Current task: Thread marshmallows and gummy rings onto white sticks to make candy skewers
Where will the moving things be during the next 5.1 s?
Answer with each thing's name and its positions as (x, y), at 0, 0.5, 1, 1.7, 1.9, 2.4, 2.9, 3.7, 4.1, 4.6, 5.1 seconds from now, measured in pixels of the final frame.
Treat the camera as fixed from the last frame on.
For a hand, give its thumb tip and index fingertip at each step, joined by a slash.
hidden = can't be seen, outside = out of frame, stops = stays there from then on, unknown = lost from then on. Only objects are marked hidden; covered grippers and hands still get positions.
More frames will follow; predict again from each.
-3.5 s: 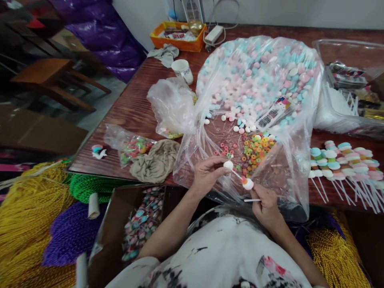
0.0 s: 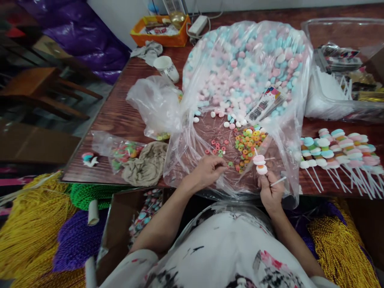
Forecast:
candy skewer on a white stick: (262, 169) (258, 170) (257, 170) (247, 175) (248, 176) (240, 182) (239, 180) (237, 181) (241, 179) (258, 168) (255, 169)
white stick: (278, 182) (273, 183) (270, 184) (251, 189) (253, 189) (245, 199) (236, 194) (236, 202) (243, 197) (271, 178) (263, 181)
pale pink and white marshmallow: (259, 160) (255, 161) (253, 162) (240, 168) (241, 169) (232, 176) (230, 175) (229, 175) (234, 176) (254, 161) (249, 163)
red-orange gummy ring: hidden hidden hidden hidden hidden (216, 169) (220, 170) (221, 169) (228, 172) (251, 158) (246, 160)
left hand: (224, 168)/(224, 172) (219, 168)/(219, 171) (220, 166)/(221, 169) (222, 172)/(228, 168) (223, 173)/(226, 170) (216, 175)/(215, 170) (215, 176)/(222, 172) (218, 171)/(214, 157) (229, 177)/(224, 157) (231, 126)/(228, 127) (229, 128)/(227, 129)
right hand: (261, 176)/(258, 182) (258, 177)/(256, 182) (258, 178)/(254, 182) (251, 183)/(246, 183) (252, 183)/(248, 183) (247, 191)/(239, 188) (251, 193)/(242, 188) (249, 193)/(239, 188) (246, 187)/(237, 185) (260, 176)/(255, 173) (258, 176)/(253, 175)

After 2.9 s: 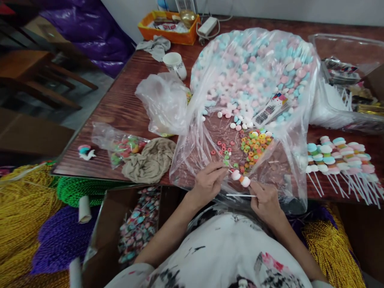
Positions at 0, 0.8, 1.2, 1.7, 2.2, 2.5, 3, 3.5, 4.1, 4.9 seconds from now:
candy skewer on a white stick: (245, 181) (244, 182) (248, 180) (264, 170) (261, 171) (261, 171) (246, 180) (245, 185) (245, 184) (235, 185)
white stick: (241, 195) (242, 203) (250, 197) (277, 181) (269, 183) (269, 183) (248, 197) (243, 205) (239, 205) (236, 204)
pale pink and white marshmallow: (236, 175) (235, 176) (241, 177) (260, 163) (256, 165) (256, 165) (238, 175) (237, 180) (236, 181) (229, 177)
red-orange gummy ring: (229, 170) (229, 169) (237, 172) (257, 160) (253, 162) (253, 162) (234, 172) (232, 177) (232, 179) (225, 174)
pale pink marshmallow: hidden hidden hidden hidden hidden (237, 131) (222, 166) (221, 169) (224, 173) (223, 167)
left hand: (224, 175)/(230, 172) (227, 171)/(223, 157) (238, 177)/(232, 157) (240, 127)/(236, 128) (236, 129)/(234, 130) (239, 135)/(241, 131) (226, 170)/(224, 162) (226, 175)/(223, 167) (226, 177)/(226, 173) (220, 174)/(227, 175)
right hand: (256, 194)/(248, 190) (255, 194)/(245, 189) (253, 188)/(244, 185) (266, 178)/(261, 175) (264, 178)/(259, 176) (265, 178)/(260, 175) (254, 190)/(247, 187) (256, 198)/(247, 195) (259, 193)/(249, 188) (242, 196)/(234, 198)

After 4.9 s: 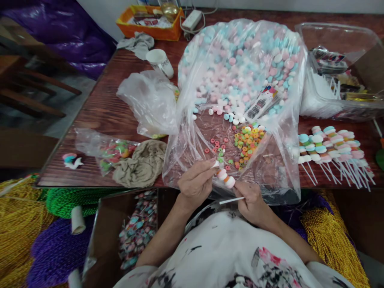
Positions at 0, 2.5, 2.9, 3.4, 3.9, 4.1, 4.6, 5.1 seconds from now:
white stick: (232, 200) hidden (251, 166) (250, 166) (251, 167) (251, 166) (250, 164) (240, 167)
pink and white marshmallow: hidden hidden hidden (218, 111) (218, 111) (218, 111) (214, 120) (218, 159)
left hand: (213, 172)/(219, 172) (208, 123)/(211, 126) (207, 107)/(212, 107) (211, 112)/(216, 112) (217, 117)/(218, 119) (215, 120)/(217, 123) (219, 124)/(218, 120) (220, 165)/(216, 161)

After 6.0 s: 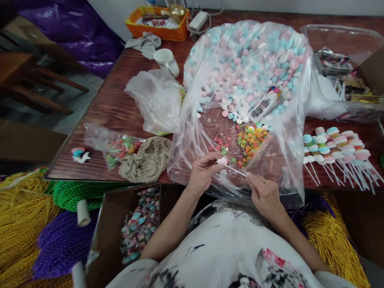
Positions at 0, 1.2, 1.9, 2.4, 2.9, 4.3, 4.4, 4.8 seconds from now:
white stick: (237, 171) hidden hidden (264, 154) (261, 160) (258, 162) stops
pink and white marshmallow: (222, 162) (222, 165) (249, 161) (265, 158) (263, 162) (261, 165) stops

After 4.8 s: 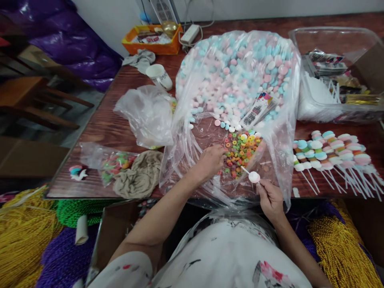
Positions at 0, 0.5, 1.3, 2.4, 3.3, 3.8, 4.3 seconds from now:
white stick: (250, 174) (249, 176) (232, 181) (235, 180) (247, 171) stops
pink and white marshmallow: (254, 178) (253, 177) (237, 184) (236, 181) (249, 173) stops
yellow-green gummy ring: hidden hidden (217, 172) (220, 171) (244, 170) stops
left hand: (223, 157)/(228, 156) (223, 158)/(225, 159) (216, 175)/(215, 169) (219, 174)/(218, 169) (234, 164)/(238, 160) (224, 128)/(221, 128) (227, 131)/(225, 132)
right hand: (258, 187)/(254, 182) (257, 187)/(253, 183) (247, 195)/(241, 191) (243, 191)/(239, 191) (253, 182)/(249, 179) (258, 182)/(254, 176) (256, 183)/(252, 176)

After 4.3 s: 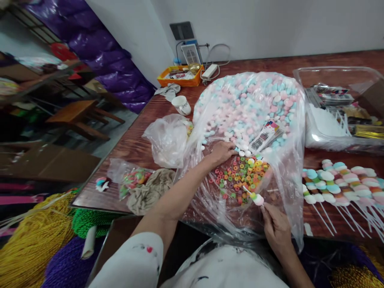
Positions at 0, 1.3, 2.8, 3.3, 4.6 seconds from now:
white stick: (255, 197) (253, 196) (236, 213) (232, 214) (234, 203)
pink and white marshmallow: (259, 200) (258, 200) (241, 217) (235, 216) (239, 212)
yellow-green gummy ring: (253, 196) (252, 195) (234, 212) (228, 210) (237, 207)
blue and white marshmallow: hidden (222, 159) (219, 203) (220, 202) (236, 203)
left hand: (236, 154)/(234, 155) (223, 157)/(221, 158) (219, 209)/(217, 205) (217, 208)/(220, 206) (232, 214)/(237, 202)
right hand: (264, 212)/(259, 204) (262, 210)/(259, 204) (250, 231)/(243, 226) (245, 233)/(237, 223) (244, 222)/(236, 217)

